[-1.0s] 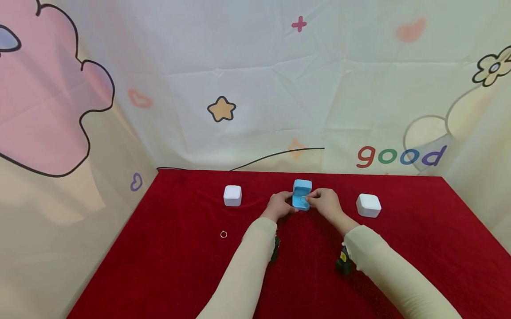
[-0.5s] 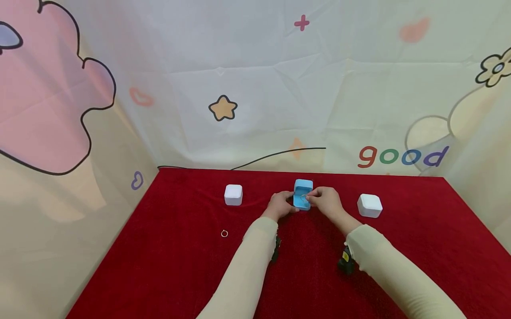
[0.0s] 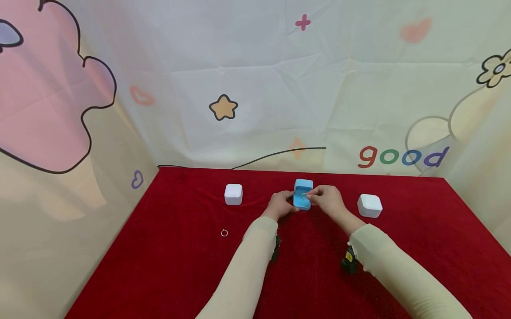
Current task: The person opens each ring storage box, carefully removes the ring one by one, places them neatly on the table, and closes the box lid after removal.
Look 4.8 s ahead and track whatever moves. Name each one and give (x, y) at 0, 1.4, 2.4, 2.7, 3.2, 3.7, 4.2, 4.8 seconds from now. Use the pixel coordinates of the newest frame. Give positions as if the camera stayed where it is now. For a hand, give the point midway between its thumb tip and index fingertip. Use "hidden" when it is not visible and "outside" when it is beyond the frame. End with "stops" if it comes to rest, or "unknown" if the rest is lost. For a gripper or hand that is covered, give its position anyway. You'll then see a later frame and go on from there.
thin gold ring: (305, 196) (307, 199) (307, 214) (306, 217) (305, 220) (306, 225) (305, 228) (304, 235)
right hand: (307, 194) (308, 197) (308, 209) (307, 212) (307, 216) (306, 221) (306, 225) (305, 230)

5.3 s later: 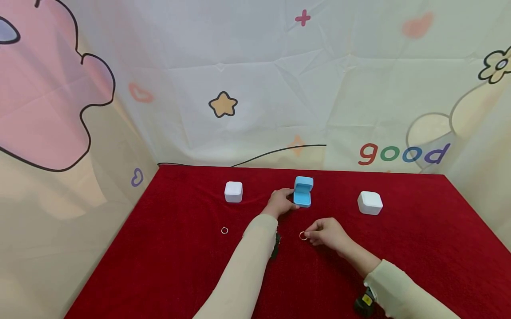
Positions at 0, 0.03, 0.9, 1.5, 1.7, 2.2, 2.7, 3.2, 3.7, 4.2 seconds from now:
right hand: (304, 231) (304, 231) (305, 232) (304, 232) (304, 232) (304, 232) (303, 232) (303, 232) (302, 228) (307, 210)

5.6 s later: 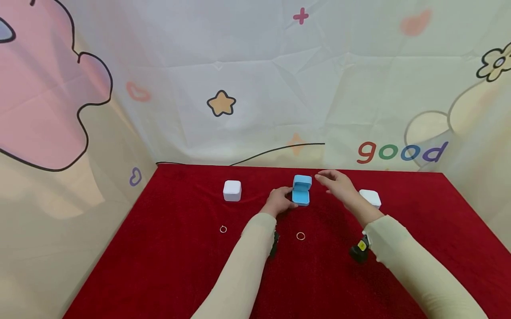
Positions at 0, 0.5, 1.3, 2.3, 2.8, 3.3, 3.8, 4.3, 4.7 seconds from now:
right hand: (315, 174) (313, 172) (307, 176) (306, 179) (305, 180) (305, 183) (304, 185) (303, 188) (302, 190)

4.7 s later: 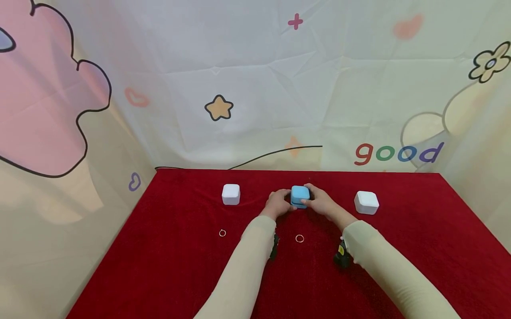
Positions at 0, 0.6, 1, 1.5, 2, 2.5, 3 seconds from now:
right hand: (301, 192) (301, 194) (302, 193) (303, 193) (306, 188) (319, 183) (334, 175)

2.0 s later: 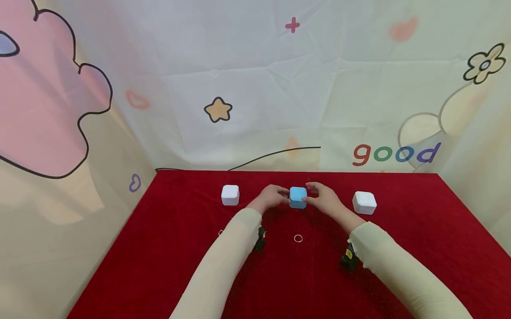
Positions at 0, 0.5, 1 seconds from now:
left hand: (291, 194) (297, 181) (313, 178)
right hand: (304, 189) (317, 183) (331, 175)

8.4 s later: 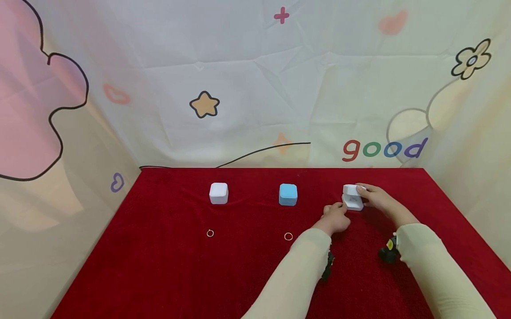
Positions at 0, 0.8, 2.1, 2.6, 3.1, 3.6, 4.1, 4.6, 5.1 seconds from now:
right hand: (353, 184) (352, 183) (354, 179) (356, 179) (363, 182) (362, 186) (356, 192) (354, 198) (353, 199)

